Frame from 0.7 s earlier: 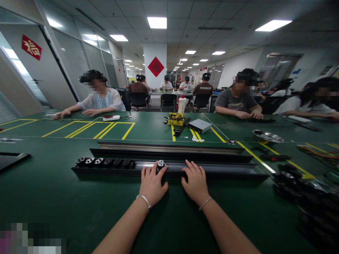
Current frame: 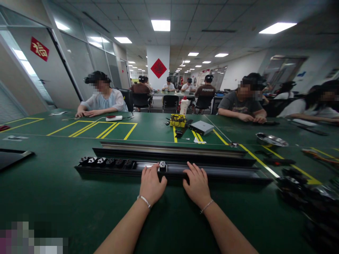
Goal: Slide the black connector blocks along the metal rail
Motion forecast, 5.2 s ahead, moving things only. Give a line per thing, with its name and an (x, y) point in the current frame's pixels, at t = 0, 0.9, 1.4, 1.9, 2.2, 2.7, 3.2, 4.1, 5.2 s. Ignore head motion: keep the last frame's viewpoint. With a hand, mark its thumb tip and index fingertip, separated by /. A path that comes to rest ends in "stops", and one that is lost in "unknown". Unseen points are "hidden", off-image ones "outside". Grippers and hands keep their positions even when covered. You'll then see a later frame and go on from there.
black connector block: (163, 167) (164, 166) (165, 166) (165, 166) (166, 167) (167, 167) (168, 167) (170, 167) (172, 168)
left hand: (162, 176)/(160, 166) (159, 171)/(160, 165) (159, 170)/(161, 165) (159, 170)/(161, 165) (159, 171)/(161, 165) (160, 171)/(163, 167) (160, 171)/(163, 167) (162, 172)/(164, 169) (164, 173)/(166, 170)

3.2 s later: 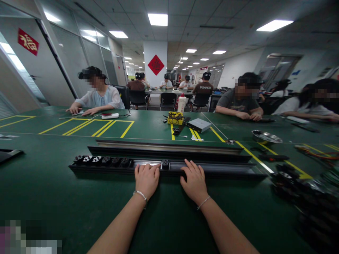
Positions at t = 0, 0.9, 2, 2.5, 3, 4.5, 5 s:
left hand: (157, 169)/(161, 165) (159, 169)/(161, 167) (161, 171)/(163, 167) (161, 172)/(164, 167) (163, 174)/(164, 168) (166, 173)/(164, 171) (167, 173)/(165, 170)

